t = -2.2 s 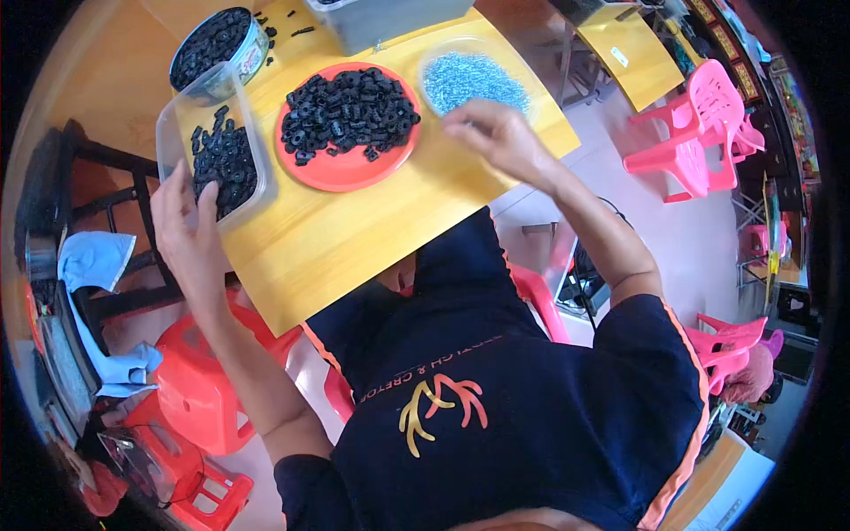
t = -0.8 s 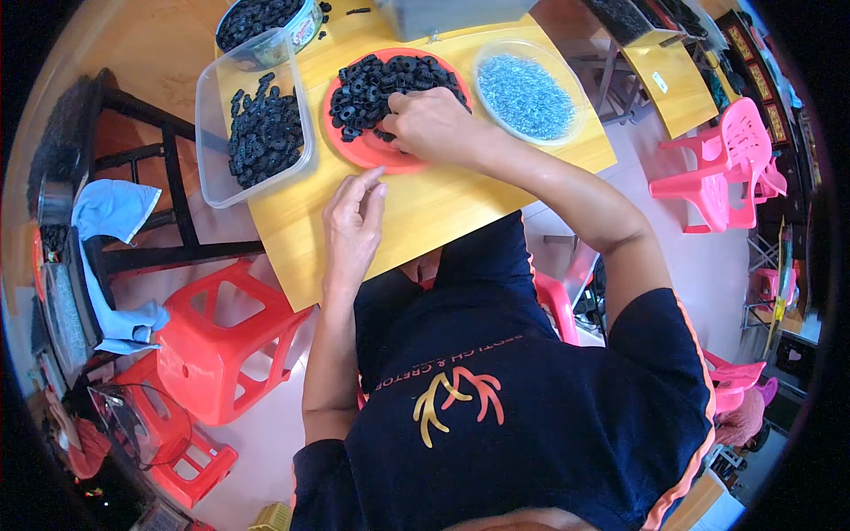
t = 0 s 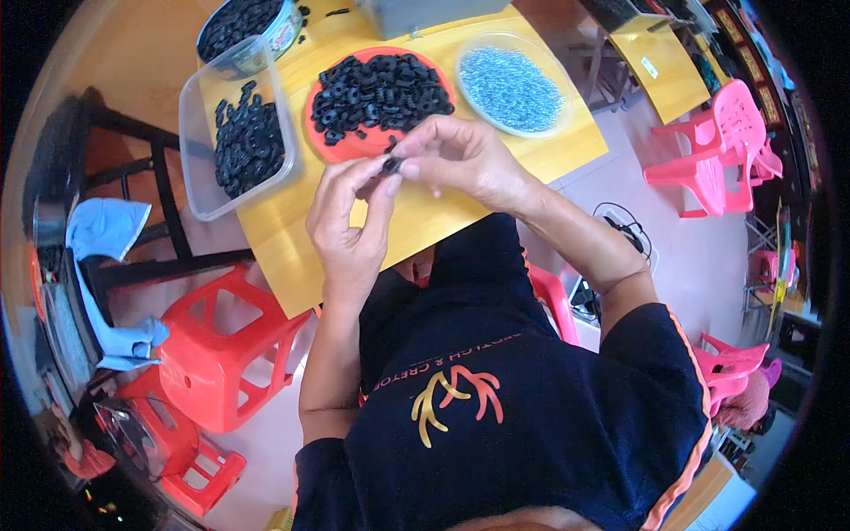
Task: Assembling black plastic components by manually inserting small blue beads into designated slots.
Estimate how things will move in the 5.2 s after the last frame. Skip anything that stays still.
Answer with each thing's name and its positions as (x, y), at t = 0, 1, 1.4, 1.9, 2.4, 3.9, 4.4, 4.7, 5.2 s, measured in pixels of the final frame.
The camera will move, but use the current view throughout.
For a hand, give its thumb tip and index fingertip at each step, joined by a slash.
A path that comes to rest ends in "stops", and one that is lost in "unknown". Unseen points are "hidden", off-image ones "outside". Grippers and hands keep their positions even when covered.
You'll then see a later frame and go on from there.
black plastic component: (390, 165) (403, 182) (402, 182) (404, 182) (405, 183) (404, 185) (405, 185) (415, 179) (428, 176)
left hand: (389, 179)/(382, 163) (403, 189)/(400, 181) (401, 189)/(398, 181) (404, 190)/(401, 181) (404, 191)/(401, 182) (405, 191)/(401, 184) (405, 192)/(402, 184) (416, 186)/(414, 178) (431, 184)/(427, 176)
right hand: (407, 169)/(400, 160) (526, 111)/(524, 102) (517, 109)/(516, 103) (512, 110)/(516, 105) (510, 108)/(513, 104) (500, 109)/(492, 101) (499, 104)/(495, 97) (508, 92)/(506, 87) (518, 79)/(508, 77)

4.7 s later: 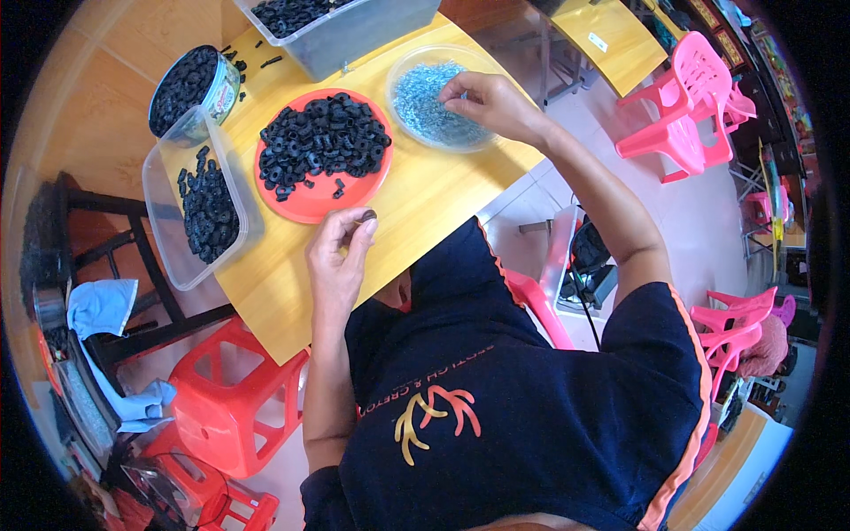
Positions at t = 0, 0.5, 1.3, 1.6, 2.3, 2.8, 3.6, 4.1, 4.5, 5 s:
black plastic component: (368, 216) (379, 212) (420, 84) (441, 73) (445, 75) (448, 77) (443, 78) (454, 100) (420, 210) (343, 251)
small blue bead: hidden hidden (446, 89) (457, 83) (460, 82) (461, 81) (469, 71) (446, 143) (426, 208) (346, 249)
left hand: (370, 223)/(367, 216) (383, 220)/(378, 211) (425, 92)/(417, 83) (448, 80)/(438, 68) (453, 79)/(446, 68) (457, 82)/(451, 69) (455, 87)/(447, 70) (457, 112)/(455, 95) (429, 222)/(430, 204) (351, 258)/(345, 248)
right hand: (447, 107)/(445, 102) (451, 93)/(443, 92) (467, 88)/(450, 81) (474, 81)/(463, 76) (473, 92)/(473, 84) (472, 86)/(470, 82) (475, 79)/(471, 70) (473, 97)/(469, 93) (429, 191)/(420, 179) (349, 187)/(343, 183)

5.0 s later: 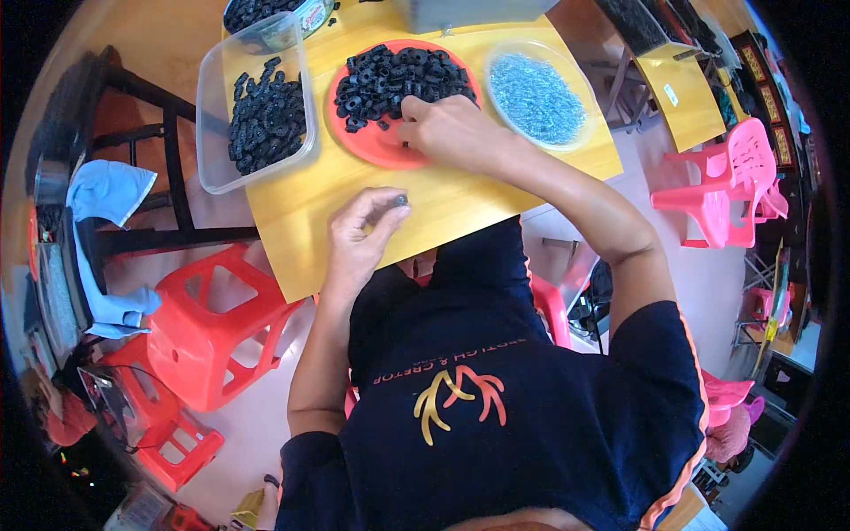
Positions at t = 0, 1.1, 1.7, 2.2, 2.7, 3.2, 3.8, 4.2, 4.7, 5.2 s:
black plastic component: (397, 202) (411, 167) (414, 173) (419, 178) (423, 181) (426, 192) (428, 204) (440, 191) (359, 140) hidden
small black plastic connector: hidden (421, 161) (423, 171) (428, 175) (433, 180) hidden hidden hidden hidden hidden
left hand: (403, 211)/(401, 199) (413, 178)/(412, 163) (416, 185)/(416, 172) (420, 190)/(420, 177) (425, 192)/(424, 175) (424, 207)/(425, 181) (431, 211)/(434, 182) (438, 199)/(443, 171) (361, 156)/(353, 129) (348, 156)/(343, 121)
right hand: (421, 141)/(416, 136) (430, 162)/(421, 156) (437, 171)/(432, 156) (440, 192)/(454, 179) (443, 174)/(444, 200) (437, 192)/(427, 212) (445, 179)/(434, 213) (461, 162)/(452, 203) (460, 155)/(451, 152) (470, 119)/(466, 109)

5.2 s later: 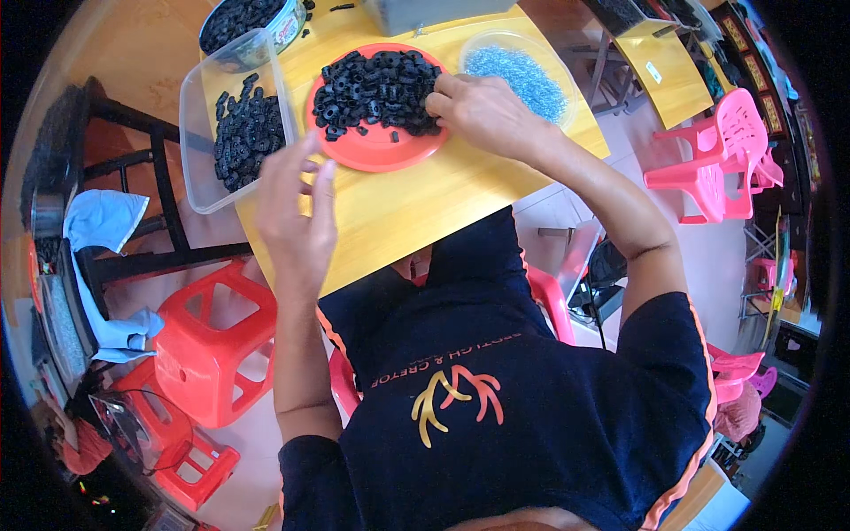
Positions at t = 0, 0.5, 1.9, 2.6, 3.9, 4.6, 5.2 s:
black plastic component: hidden (412, 157) (411, 178) (424, 164) (373, 192) (379, 178) (395, 176)
small blue bead: hidden hidden hidden hidden (376, 191) (385, 176) hidden
left hand: (325, 167)/(316, 134) (409, 168)/(403, 147) (410, 186)/(407, 171) (422, 175)/(421, 159) (371, 201)/(367, 189) (377, 187)/(374, 172) (391, 187)/(386, 169)
right hand: (446, 117)/(441, 107) (428, 154)/(422, 143) (509, 98)/(509, 88) (507, 93)/(503, 87) (406, 140)/(397, 132) (415, 149)/(396, 151) (426, 157)/(400, 159)

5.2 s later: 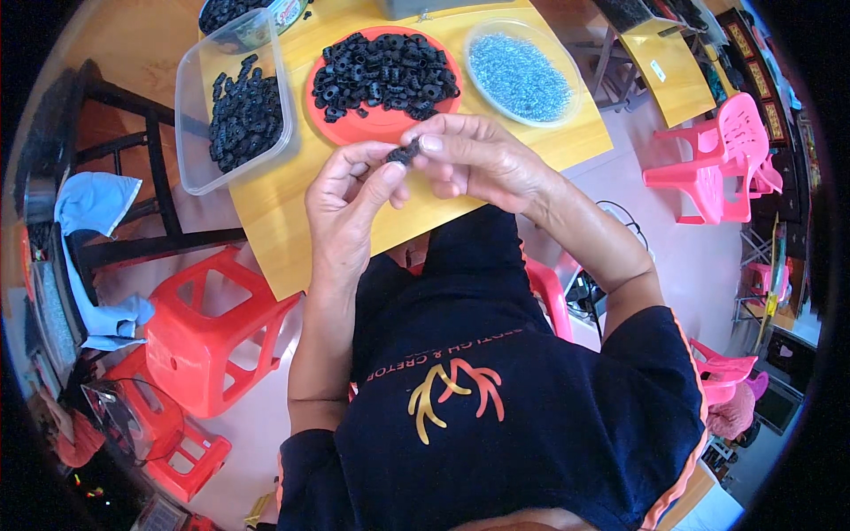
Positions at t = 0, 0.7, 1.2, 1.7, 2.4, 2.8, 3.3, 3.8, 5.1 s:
black plastic component: (398, 157) (403, 163) (407, 175) (410, 167) (411, 166) (414, 158) (417, 167) (429, 173) hidden
small black plastic connector: (413, 147) (415, 156) (419, 171) hidden hidden hidden hidden hidden hidden
left hand: (394, 168)/(389, 149) (400, 175)/(395, 158) (403, 185)/(401, 168) (406, 174)/(407, 164) (407, 171)/(403, 156) (415, 169)/(411, 143) (416, 173)/(418, 148) (422, 181)/(433, 150) (352, 153)/(352, 134)
right hand: (432, 138)/(405, 140) (428, 152)/(417, 151) (435, 180)/(442, 175) (432, 168)/(442, 159) (423, 157)/(420, 176) (435, 131)/(414, 161) (432, 142)/(422, 163) (453, 135)/(427, 185) (502, 91)/(500, 83)

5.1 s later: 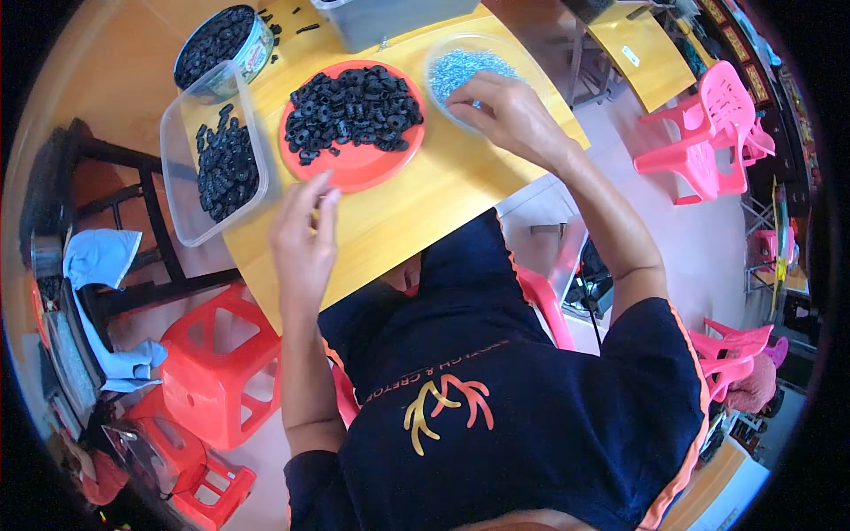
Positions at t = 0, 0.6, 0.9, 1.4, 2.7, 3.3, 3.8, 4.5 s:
black plastic component: hidden hidden hidden (383, 141) (416, 203) (350, 217) (346, 212) (340, 206)
small blue bead: hidden hidden hidden hidden (424, 201) (354, 217) (349, 211) (342, 204)
left hand: (327, 194)/(325, 176) (374, 153)/(373, 139) (389, 142)/(384, 133) (385, 147)/(381, 139) (409, 213)/(412, 198) (350, 229)/(352, 216) unknown
right hand: (465, 110)/(462, 102) (486, 111)/(485, 106) (485, 117)/(482, 108) (490, 97)/(489, 100) (436, 204)/(441, 194) (352, 160)/(337, 153) (356, 160)/(353, 151) (367, 154)/(365, 146)

